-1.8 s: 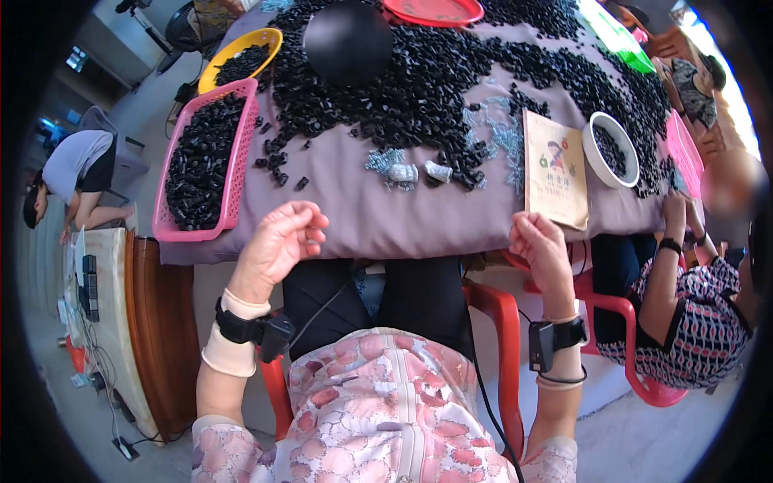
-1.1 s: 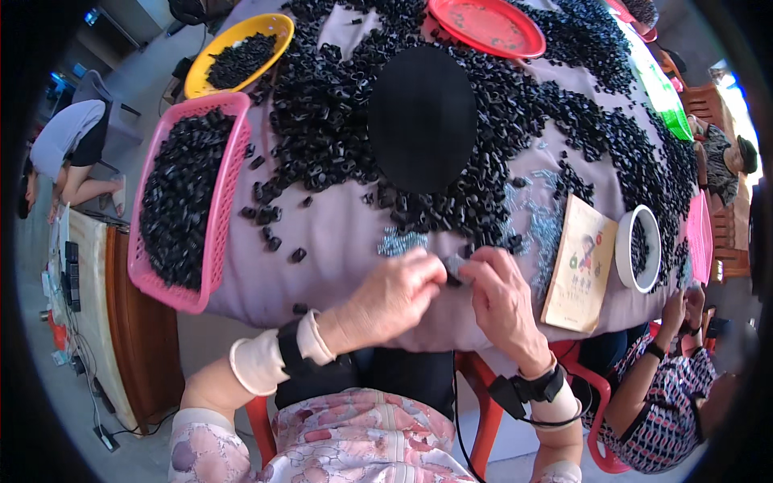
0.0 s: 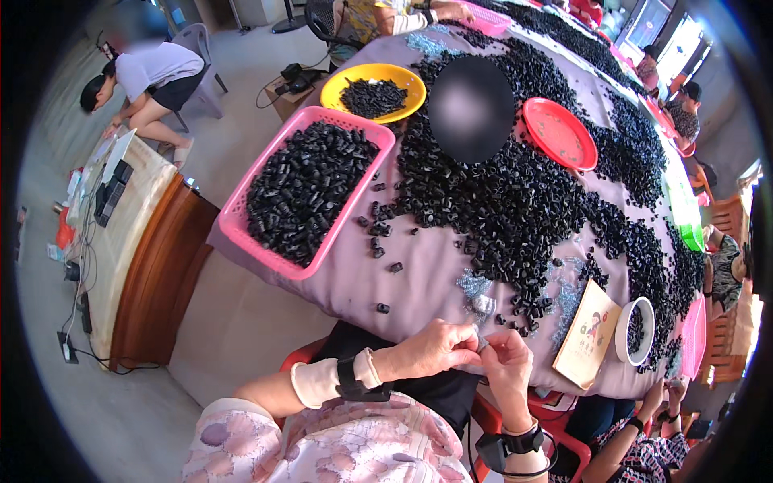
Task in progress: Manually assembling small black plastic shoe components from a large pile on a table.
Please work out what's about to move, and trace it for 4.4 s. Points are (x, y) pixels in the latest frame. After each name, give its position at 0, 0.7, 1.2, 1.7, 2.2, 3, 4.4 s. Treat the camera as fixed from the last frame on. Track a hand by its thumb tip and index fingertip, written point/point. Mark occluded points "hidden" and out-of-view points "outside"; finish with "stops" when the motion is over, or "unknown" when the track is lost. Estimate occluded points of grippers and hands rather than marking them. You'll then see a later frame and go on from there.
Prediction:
grey tape thumb guard: (481, 344) (461, 329) (470, 333) (480, 337) (509, 337) (478, 339) (466, 316)
grey tape thumb guard: (483, 303) (483, 303) (483, 303) (483, 303) (488, 303) (472, 316) (464, 298)
left hand: (476, 355)/(471, 350) (455, 352)/(445, 343) (454, 355)/(452, 348) (476, 363)/(473, 361) (479, 312)/(487, 296) (466, 315)/(472, 306) (451, 313)/(449, 312)
right hand: (486, 346)/(487, 340) (464, 347)/(465, 345) (458, 342)/(467, 321) (476, 336)/(479, 316) (508, 334)/(508, 320) (477, 332)/(477, 319) (473, 322)/(477, 299)

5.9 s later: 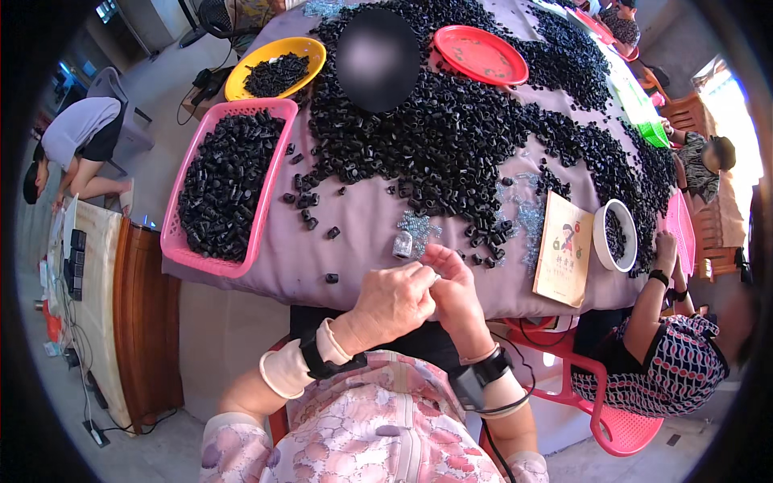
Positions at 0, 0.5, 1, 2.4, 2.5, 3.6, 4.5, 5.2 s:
grey tape thumb guard: (432, 275) (453, 276) (410, 268) (406, 274) (406, 274) (409, 287) (431, 266) (436, 273)
grey tape thumb guard: (402, 245) (402, 245) (403, 241) (402, 251) (402, 251) (405, 262) (414, 265) (422, 277)
left hand: (424, 287)/(422, 286) (420, 281)/(416, 278) (396, 254)/(396, 247) (399, 259)/(395, 251) (400, 259)/(395, 251) (405, 258)/(398, 260) (412, 260)/(408, 253) (423, 267)/(423, 266)
right hand: (420, 277)/(425, 248) (448, 274)/(444, 261) (413, 265)/(408, 248) (403, 272)/(414, 257) (404, 273)/(415, 258) (407, 285)/(419, 269) (430, 261)/(435, 252) (430, 269)/(425, 257)

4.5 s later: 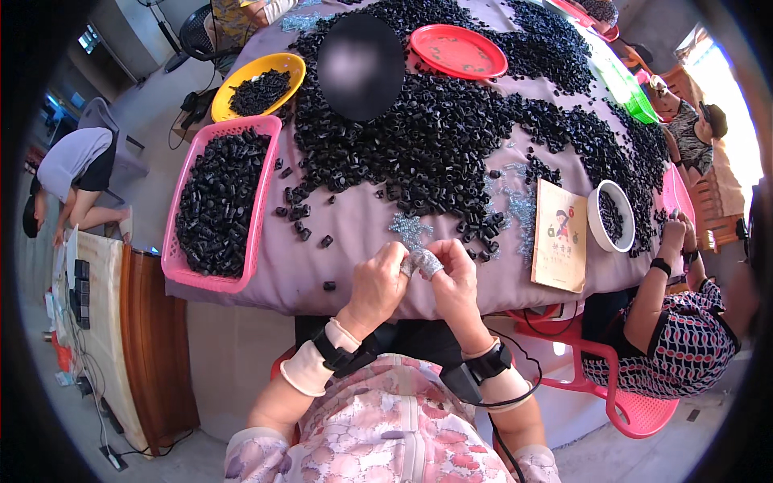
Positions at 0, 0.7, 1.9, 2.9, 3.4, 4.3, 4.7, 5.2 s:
grey tape thumb guard: (428, 264) (433, 272) (591, 284) (580, 267) (544, 259) (458, 242) (487, 189) hidden
grey tape thumb guard: (408, 264) (416, 275) hidden hidden hidden hidden (413, 221) (407, 275)
bunch of small bluish metal clips: (519, 208) (519, 208) (519, 208) (471, 190) (472, 202) (467, 201) (469, 209) (469, 209)
left hand: (407, 261)/(403, 254) (419, 266)/(419, 266) (534, 267)/(547, 245) (474, 223)/(481, 202) (467, 274)/(477, 257) (435, 263)/(449, 246) (400, 224)/(415, 199) (405, 274)/(412, 251)
right hand: (426, 259)/(429, 250) (426, 268)/(421, 257) (590, 281)/(590, 273) (579, 264)/(590, 262) (529, 217)/(528, 192) (472, 238)/(466, 197) (491, 191)/(487, 177) (508, 180)/(502, 164)

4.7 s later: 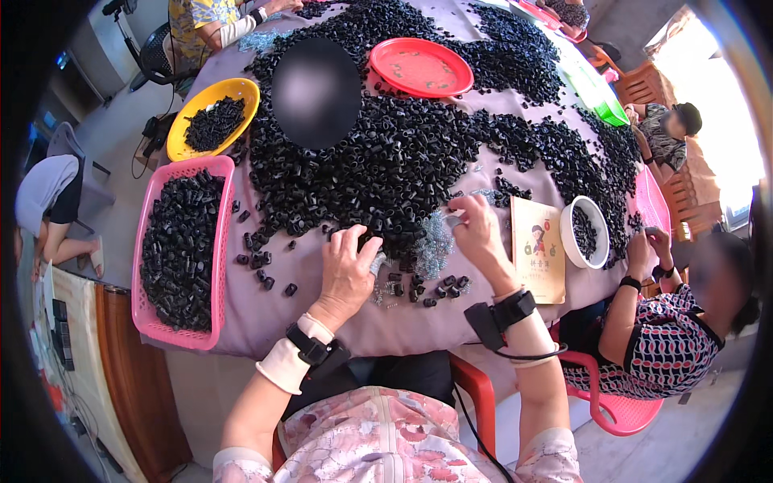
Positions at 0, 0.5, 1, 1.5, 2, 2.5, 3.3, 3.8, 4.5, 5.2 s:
grey tape thumb guard: (453, 219) hidden hidden hidden hidden hidden hidden (486, 179) (515, 190) hidden
grey tape thumb guard: (377, 262) (375, 318) stops
left hand: (365, 264)/(379, 238) (374, 313)/(379, 292) stops
right hand: (457, 221)/(453, 206) (475, 205)/(468, 188) (481, 182)/(477, 165) (482, 212)/(476, 199) (501, 224)/(494, 207) (495, 215)/(488, 204) (476, 203)/(477, 187) (484, 178)/(500, 177) (517, 188)/(529, 187) (496, 234)/(498, 220)

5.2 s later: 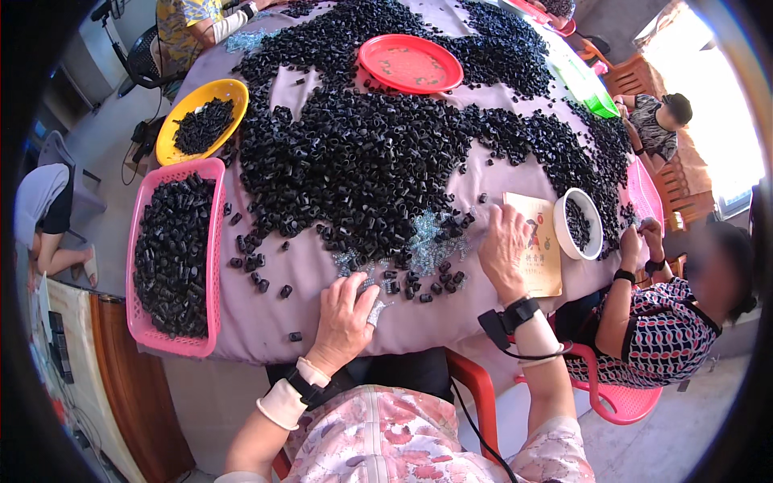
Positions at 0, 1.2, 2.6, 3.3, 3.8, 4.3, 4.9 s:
grey tape thumb guard: hidden (460, 212) hidden (371, 289) (436, 270) (382, 272) (411, 226)
grey tape thumb guard: (376, 313) (378, 312) (370, 289) (315, 298) (314, 289) (358, 289) (357, 294)
bunch of small bluish metal clips: (430, 243) (430, 243) (432, 249) (425, 242) (425, 242) (378, 239) (372, 264)
left hand: (369, 311)/(375, 289) (371, 310)/(377, 288) (364, 289)/(371, 277) (312, 294)/(305, 279) (318, 281)/(275, 243) (360, 284)/(334, 224) (362, 287)/(333, 232)
right hand: (490, 228)/(492, 214) (460, 204)/(466, 189) (425, 290)/(430, 252) (380, 282)/(386, 243) (443, 264)/(452, 222) (393, 264)/(388, 224) (409, 224)/(419, 213)

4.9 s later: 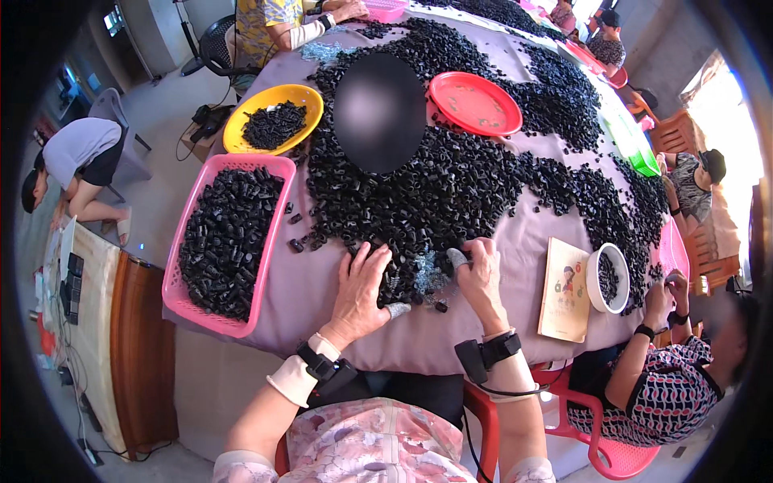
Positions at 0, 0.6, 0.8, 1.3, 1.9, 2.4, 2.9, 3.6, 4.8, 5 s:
grey tape thumb guard: (457, 257) (487, 266) (460, 274) (415, 289) (415, 301) (429, 308) (434, 324) (461, 305) hidden hidden
grey tape thumb guard: (397, 310) (399, 310) (397, 310) (387, 292) (371, 292) (372, 309) (376, 320) (355, 303) (381, 323) (378, 320)
left hand: (403, 306)/(387, 250) (404, 304)/(389, 252) (400, 302)/(388, 253) (381, 286)/(386, 251) (374, 285)/(372, 260) (366, 309)/(372, 294) (375, 314)/(383, 298) (358, 300)/(361, 283) (367, 322)/(380, 309) (371, 319)/(379, 306)
right hand: (456, 255)/(466, 247) (479, 262)/(485, 253) (459, 267)/(465, 258) (421, 288)/(416, 270) (430, 304)/(419, 278) (439, 310)/(432, 294) (442, 324)/(434, 304) (463, 308)/(458, 291) (431, 305)/(421, 298) (428, 304)/(420, 299)

